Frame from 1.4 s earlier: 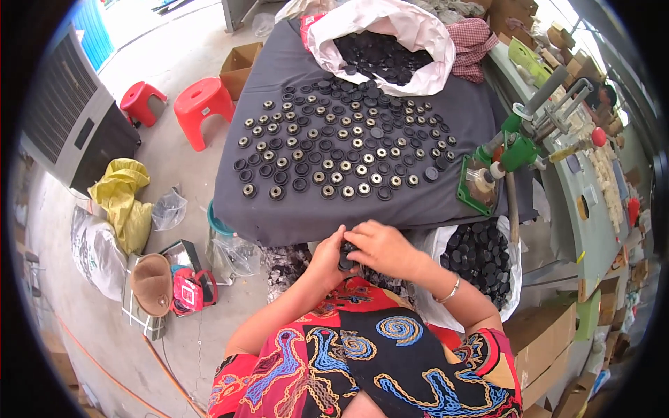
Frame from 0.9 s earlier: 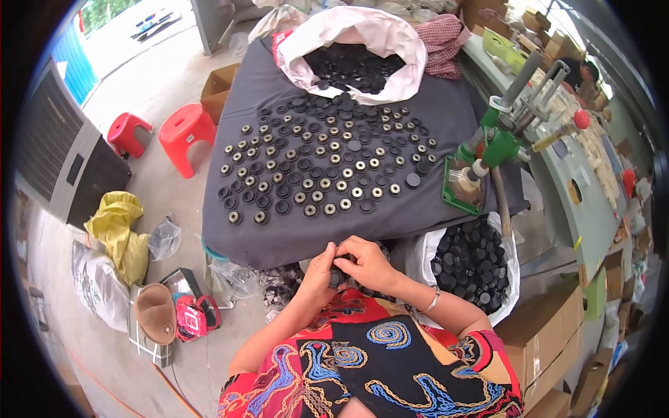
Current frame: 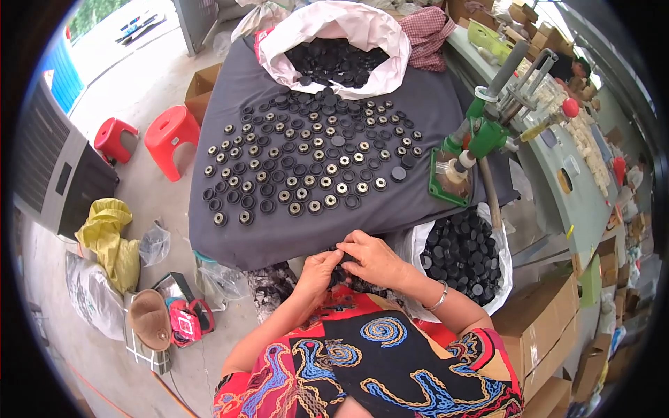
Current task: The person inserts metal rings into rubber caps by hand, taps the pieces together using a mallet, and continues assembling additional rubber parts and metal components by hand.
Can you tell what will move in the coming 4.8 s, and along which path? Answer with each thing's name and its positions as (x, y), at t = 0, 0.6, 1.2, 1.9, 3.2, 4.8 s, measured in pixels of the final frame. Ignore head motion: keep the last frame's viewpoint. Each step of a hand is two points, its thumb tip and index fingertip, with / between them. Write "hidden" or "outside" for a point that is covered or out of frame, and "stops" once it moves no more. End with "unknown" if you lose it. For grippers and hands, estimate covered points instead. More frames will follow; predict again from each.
handful of black rubber caps: (338, 273) (326, 273) (323, 273) (341, 266) (307, 273) (331, 270)
left hand: (339, 249)/(346, 259) (324, 244)/(337, 253) (314, 243)/(334, 251) (331, 233)/(348, 249) (305, 260)/(311, 250) (335, 266)/(338, 244)
right hand: (345, 260)/(339, 244) (383, 188)/(382, 174) (386, 198)/(389, 186) (339, 243)/(337, 240) (369, 196)/(366, 180) (329, 266)/(320, 253)

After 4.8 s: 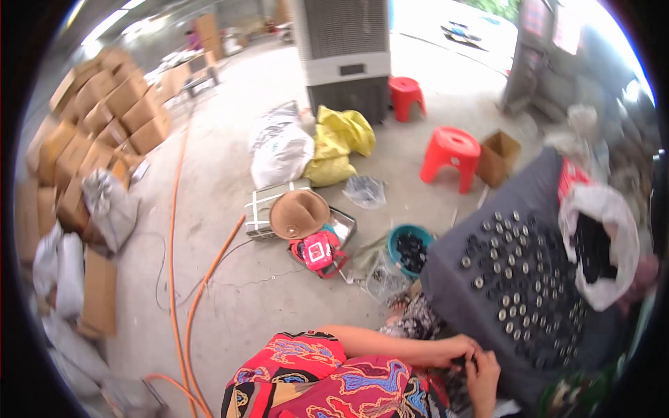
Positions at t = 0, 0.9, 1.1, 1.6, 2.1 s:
handful of black rubber caps: (458, 363) (339, 176) (369, 205) hidden hidden
left hand: (465, 364)/(480, 354) (349, 155)/(334, 128) (374, 175)/(370, 153) (480, 329)/(478, 332) (476, 345)/(469, 347)
right hand: (467, 360)/(473, 348) (481, 341)/(484, 330) (481, 340)/(482, 331) (485, 342)/(488, 334) (481, 343)/(482, 336)

